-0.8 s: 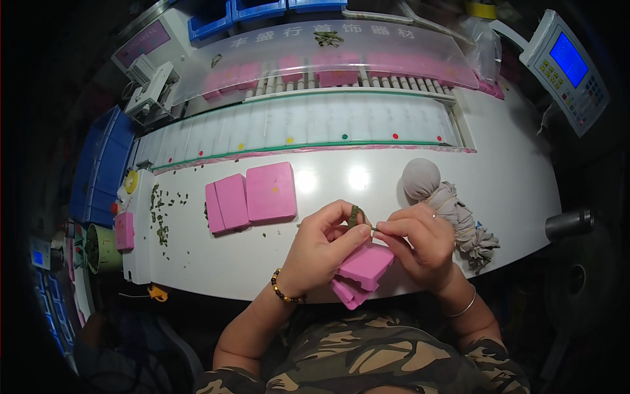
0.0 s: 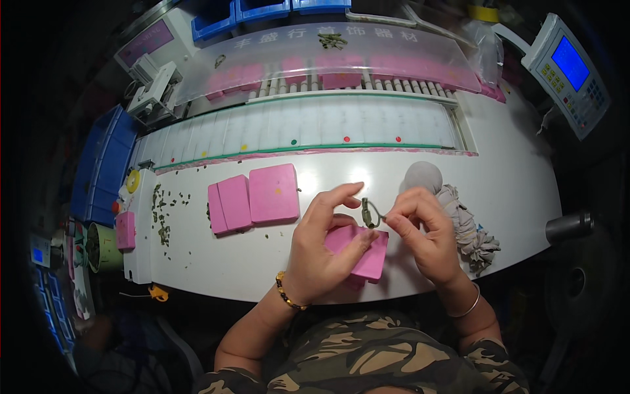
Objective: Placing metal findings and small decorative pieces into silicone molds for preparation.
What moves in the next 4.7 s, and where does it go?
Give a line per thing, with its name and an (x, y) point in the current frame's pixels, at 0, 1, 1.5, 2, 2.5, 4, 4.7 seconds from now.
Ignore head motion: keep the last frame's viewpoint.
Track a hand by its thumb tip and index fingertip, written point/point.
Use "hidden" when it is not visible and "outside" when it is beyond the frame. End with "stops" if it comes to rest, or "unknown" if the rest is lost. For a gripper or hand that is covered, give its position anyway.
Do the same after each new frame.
green wax ring pattern with stem: (370, 213) (369, 55) (345, 35) stops
pink two-part silicone mold: (358, 255) (347, 260) (344, 258) (368, 223) (344, 220) (349, 209) (311, 214)
gray cloth powder pouch: (448, 212) (448, 212) (448, 212) (448, 212) (448, 212) (376, 222) (452, 200)
left hand: (368, 233)/(366, 202) (347, 225)/(345, 200) (339, 219)/(342, 199) (339, 186)/(378, 190) (300, 167)/(358, 177) (305, 162)/(358, 186) (274, 193)/(316, 158)
right hand: (391, 222)/(391, 221) (386, 61)/(392, 66) (387, 49)/(385, 50) (389, 254)/(367, 235) (392, 249)/(394, 210) (410, 240)/(380, 217) (440, 239)/(435, 203)

